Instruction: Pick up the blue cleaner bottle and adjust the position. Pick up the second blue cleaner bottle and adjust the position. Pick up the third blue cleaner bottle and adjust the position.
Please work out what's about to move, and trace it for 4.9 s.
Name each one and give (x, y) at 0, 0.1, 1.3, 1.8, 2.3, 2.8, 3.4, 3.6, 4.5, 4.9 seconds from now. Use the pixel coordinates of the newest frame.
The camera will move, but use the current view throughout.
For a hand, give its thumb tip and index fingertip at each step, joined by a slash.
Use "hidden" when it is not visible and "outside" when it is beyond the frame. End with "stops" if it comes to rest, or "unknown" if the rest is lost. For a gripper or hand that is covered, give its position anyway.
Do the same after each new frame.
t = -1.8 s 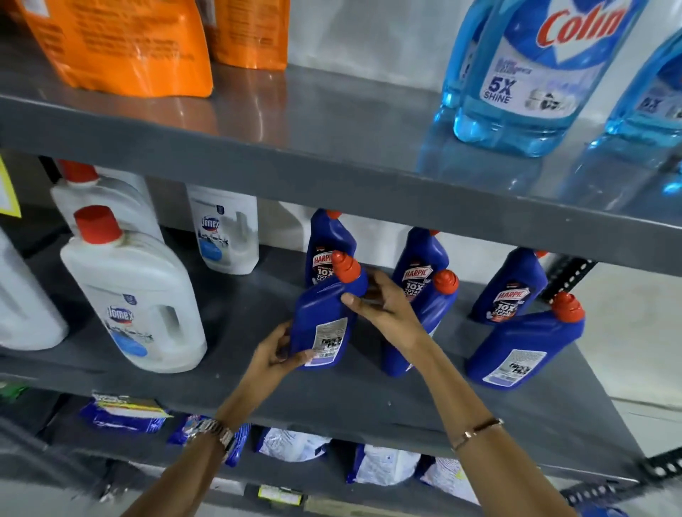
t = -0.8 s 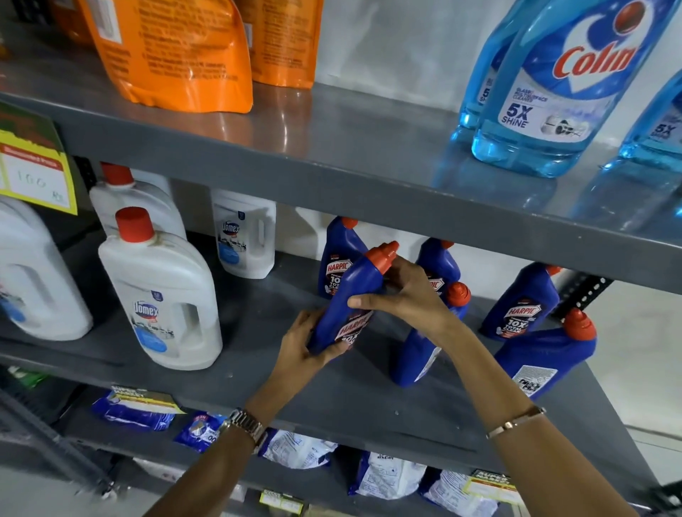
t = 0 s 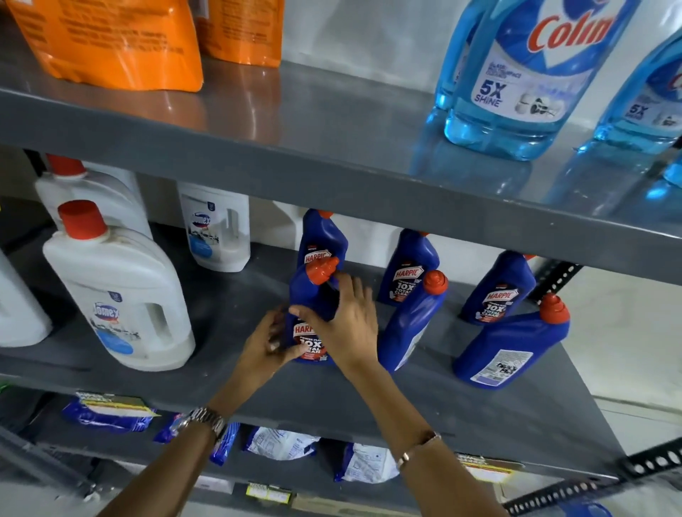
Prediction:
blue Harpic cleaner bottle: (410, 324) (410, 324) (465, 331) (458, 312) (439, 323) (430, 336) stops
blue Harpic cleaner bottle: (509, 346) (509, 346) (509, 346) (509, 346) (509, 346) (509, 346) (510, 345) (533, 351) (567, 347) (535, 359)
left hand: (304, 349)/(291, 310) (302, 347)/(268, 304) (427, 341)/(420, 306) (445, 360)/(426, 298) (417, 343)/(414, 312) (402, 362)/(399, 328) (503, 373)/(480, 334) (532, 377)/(510, 335) (558, 386)/(545, 336) (520, 386)/(512, 346)
right hand: (294, 303)/(326, 279) (342, 298)/(373, 275) (445, 309)/(476, 287) (458, 324)/(459, 284) (426, 308)/(461, 296) (442, 331)/(465, 311) (529, 353)/(544, 330) (549, 356)/(575, 333) (586, 343)/(604, 321) (543, 353)/(553, 337)

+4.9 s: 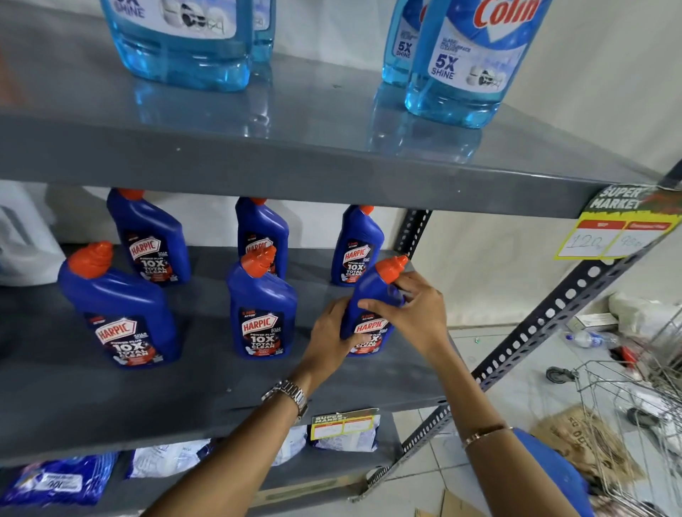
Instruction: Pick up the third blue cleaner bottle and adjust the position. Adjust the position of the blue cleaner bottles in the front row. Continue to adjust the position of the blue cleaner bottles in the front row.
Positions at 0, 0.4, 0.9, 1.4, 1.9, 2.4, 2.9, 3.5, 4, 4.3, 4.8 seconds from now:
blue Harpic cleaner bottle: (119, 312) (119, 312) (119, 312) (104, 339) (101, 349) stops
blue Harpic cleaner bottle: (262, 307) (262, 307) (262, 307) (262, 307) (262, 307) (262, 307) (261, 307) (260, 336) stops
left hand: (365, 335)/(356, 299) (307, 370)/(303, 341) (108, 359)/(82, 329) (88, 365)/(76, 343) (82, 376)/(69, 352) (109, 422)/(90, 402) (242, 323)/(239, 311) (239, 358)/(231, 343) (266, 408)/(252, 384) (348, 334)/(319, 299) (352, 335)/(347, 319)
right hand: (360, 300)/(377, 282) (376, 314)/(403, 291) (156, 345)/(179, 308) (137, 349)/(141, 323) (133, 360)/(144, 331) (220, 356)/(224, 337) (275, 323)/(286, 299) (280, 354)/(287, 324) (337, 348)/(352, 332) (384, 325)/(399, 302) (391, 330)/(394, 316)

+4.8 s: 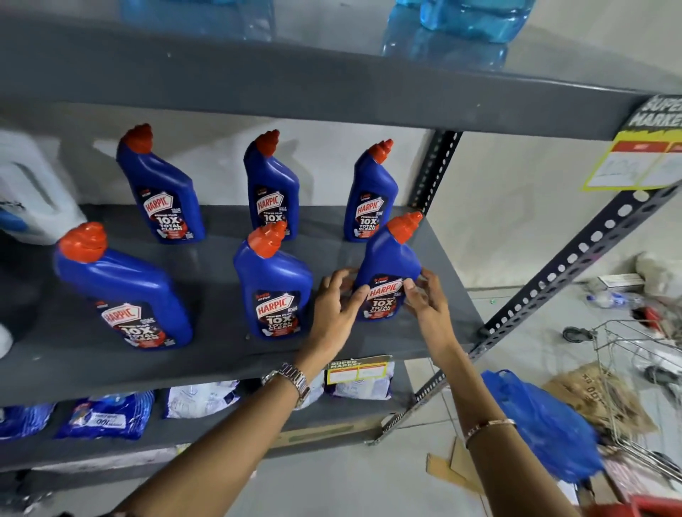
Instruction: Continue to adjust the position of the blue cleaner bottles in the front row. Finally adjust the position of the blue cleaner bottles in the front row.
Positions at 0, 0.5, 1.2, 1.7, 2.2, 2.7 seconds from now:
blue Harpic cleaner bottle: (386, 270) (388, 284) (396, 283) stops
left hand: (365, 285)/(360, 270) (368, 301)/(361, 283) (262, 330)/(229, 313) (255, 314)/(242, 290) (228, 353)/(203, 329) (114, 328)/(95, 305)
right hand: (404, 281)/(407, 267) (407, 295)/(407, 282) (326, 331)/(332, 309) (304, 314)/(306, 290) (297, 352)/(303, 336) (172, 323)/(177, 298)

